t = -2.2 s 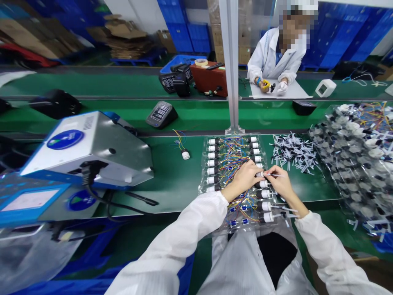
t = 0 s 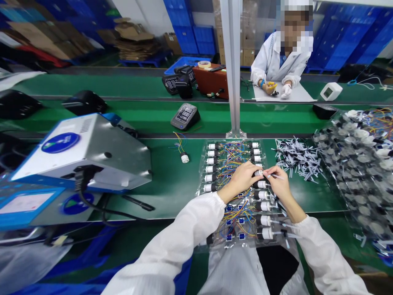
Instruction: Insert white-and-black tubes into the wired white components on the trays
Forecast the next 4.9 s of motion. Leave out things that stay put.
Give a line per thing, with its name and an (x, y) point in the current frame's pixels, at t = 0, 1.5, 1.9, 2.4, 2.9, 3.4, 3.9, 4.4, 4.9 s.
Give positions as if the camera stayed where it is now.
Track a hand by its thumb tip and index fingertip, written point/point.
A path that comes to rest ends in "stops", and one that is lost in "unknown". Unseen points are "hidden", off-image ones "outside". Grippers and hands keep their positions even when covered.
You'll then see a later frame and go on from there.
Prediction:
white-and-black tube: hidden hidden hidden hidden (296, 188) (293, 178) (268, 154) (266, 166) (268, 166)
left hand: (264, 177)/(263, 170) (265, 178)/(265, 172) (265, 169)/(267, 166) (260, 169)/(260, 166) (259, 169)/(259, 166) (258, 171)/(260, 165) (257, 171)/(260, 165) (256, 169)/(255, 163) (257, 169)/(257, 165)
right hand: (264, 172)/(268, 175) (264, 175)/(267, 173) (295, 178)/(294, 173) (295, 176)/(297, 177) (300, 187)/(299, 183) (301, 178)/(297, 178) (259, 155)/(264, 154) (258, 165)/(261, 165) (260, 165)/(262, 165)

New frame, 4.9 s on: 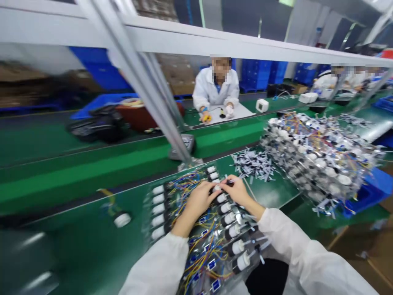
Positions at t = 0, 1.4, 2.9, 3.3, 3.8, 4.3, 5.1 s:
white-and-black tube: hidden hidden hidden (233, 162) (207, 160) (219, 172) (219, 175)
left hand: (219, 191)/(219, 186) (222, 189)/(221, 184) (215, 184)/(215, 180) (213, 184)/(214, 177) stops
right hand: (219, 185)/(222, 185) (220, 186)/(224, 186) (236, 167)/(238, 164) (235, 168)/(238, 165) (210, 167)/(214, 162) (213, 173)/(219, 172) (212, 178)/(218, 177)

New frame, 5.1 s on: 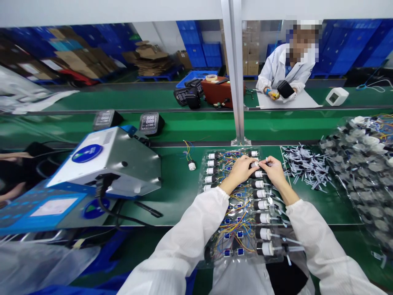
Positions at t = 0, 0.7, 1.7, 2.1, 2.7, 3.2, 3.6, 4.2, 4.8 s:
white-and-black tube: hidden hidden hidden hidden (286, 166) (317, 144) (279, 139) (265, 154) (265, 156)
right hand: (259, 163)/(264, 165) (259, 164)/(262, 165) (262, 162)/(264, 160) (288, 172)/(292, 177) (283, 169)/(286, 171) (313, 154)/(319, 154) (269, 142)/(274, 143) (260, 153)/(263, 153) (258, 156)/(262, 157)

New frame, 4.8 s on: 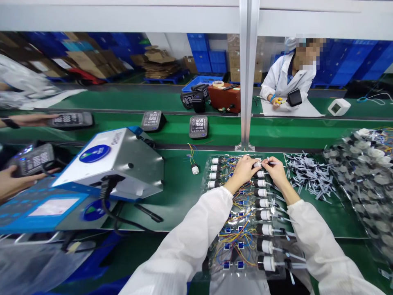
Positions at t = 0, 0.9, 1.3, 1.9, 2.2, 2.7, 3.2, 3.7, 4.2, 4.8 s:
white-and-black tube: hidden hidden hidden hidden hidden (290, 166) (293, 157) (282, 156) (262, 136) (265, 157)
left hand: (261, 167)/(260, 162) (262, 168)/(261, 166) (262, 168)/(262, 165) (263, 167)/(262, 164) (261, 163)/(263, 162) (259, 162)/(259, 159) stops
right hand: (262, 163)/(266, 164) (261, 164)/(265, 167) (262, 164)/(266, 165) (262, 165)/(265, 162) (290, 161)/(290, 162) (286, 173)/(290, 175) (293, 165)/(299, 169) (286, 151)/(281, 145) (259, 140)/(261, 144) (260, 155)/(263, 156)

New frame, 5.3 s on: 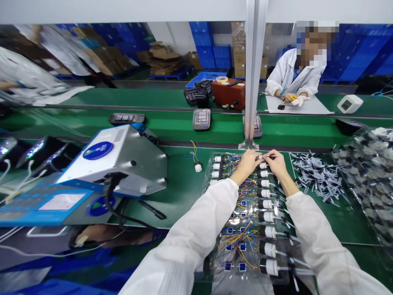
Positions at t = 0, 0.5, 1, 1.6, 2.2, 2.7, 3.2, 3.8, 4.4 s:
clear tray of wired components: (239, 209) (239, 209) (239, 209) (239, 209) (239, 209) (239, 209) (244, 201) stops
wired white component: (267, 205) (267, 205) (267, 205) (267, 205) (267, 205) (267, 205) (271, 195) (271, 190) (270, 196)
wired white component: (266, 193) (266, 193) (266, 193) (266, 193) (266, 193) (266, 193) (269, 185) (270, 181) (268, 187)
wired white component: (265, 184) (265, 184) (265, 184) (265, 184) (265, 184) (265, 184) (269, 176) (269, 173) (266, 179)
white-and-black tube: hidden hidden hidden hidden hidden hidden (305, 185) (258, 214) (177, 264)
left hand: (265, 159)/(263, 156) (265, 159)/(264, 156) (265, 159)/(265, 156) (265, 159)/(264, 156) (264, 159)/(264, 156) (269, 157)/(267, 151) (271, 168)/(275, 163) outside/(215, 265) (188, 262)/(191, 261)
right hand: (264, 155)/(266, 157) (264, 155)/(266, 157) (265, 155)/(266, 156) (264, 156)/(267, 158) (262, 156)/(267, 158) (289, 149)/(294, 142) (305, 189)/(305, 186) (259, 271)/(247, 276) (209, 256)/(205, 260)

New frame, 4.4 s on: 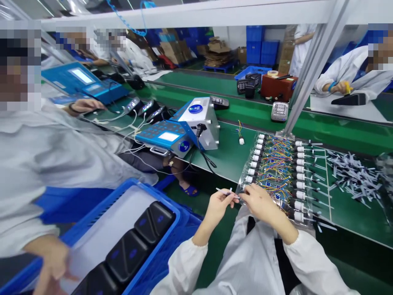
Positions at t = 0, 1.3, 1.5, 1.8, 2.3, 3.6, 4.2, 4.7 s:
wired white component: (241, 197) (250, 191) (250, 191) (250, 192) (250, 193) (247, 198) (247, 201) hidden
white-and-black tube: (227, 193) (232, 193) (232, 194) (233, 195) (233, 194) (234, 195) (238, 197) (238, 197)
white-and-black tube: hidden hidden hidden hidden hidden hidden (337, 187) (243, 197)
left hand: (235, 193)/(234, 196) (242, 192)/(236, 192) (243, 192)/(236, 192) (244, 193)/(238, 193) (243, 196)/(242, 195) (241, 198)/(241, 195) (214, 192)/(209, 175) (253, 198)/(257, 189)
right hand: (246, 199)/(242, 200) (250, 197)/(246, 188) (250, 197)/(245, 188) (249, 197)/(244, 190) (249, 198)/(244, 190) (291, 201)/(288, 189) (344, 192)/(344, 194) (265, 198)/(259, 199)

